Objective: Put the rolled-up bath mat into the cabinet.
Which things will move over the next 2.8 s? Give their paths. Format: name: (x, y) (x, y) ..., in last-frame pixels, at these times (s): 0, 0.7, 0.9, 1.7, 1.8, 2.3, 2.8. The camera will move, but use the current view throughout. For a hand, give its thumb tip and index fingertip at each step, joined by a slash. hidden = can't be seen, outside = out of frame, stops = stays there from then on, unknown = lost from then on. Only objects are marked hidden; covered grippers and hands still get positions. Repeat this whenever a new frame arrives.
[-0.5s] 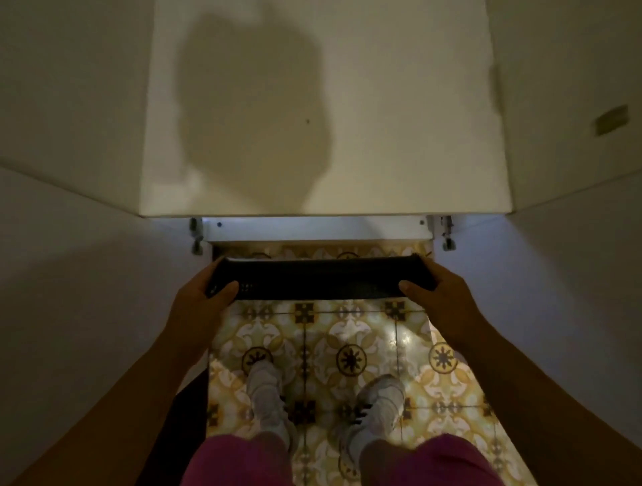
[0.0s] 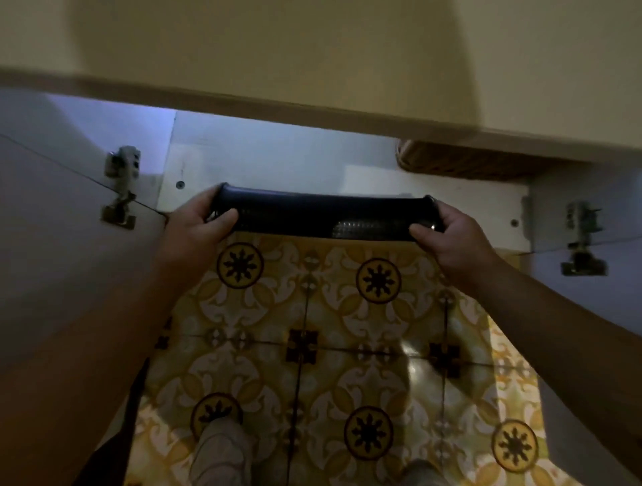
black rolled-up bath mat: (326, 213) (286, 189) (285, 190) (245, 147) (237, 144) (186, 123) (199, 132)
left hand: (237, 211)/(235, 186) (212, 209)/(192, 167) (213, 208)/(197, 175) (226, 213)/(189, 201) (223, 214)/(189, 201) (206, 201)/(173, 192) (219, 210)/(189, 193)
right hand: (412, 227)/(411, 199) (361, 191)/(383, 179) (346, 193)/(362, 206) (218, 177)/(258, 156) (216, 176)/(251, 156) (190, 168)/(205, 145) (211, 165)/(231, 147)

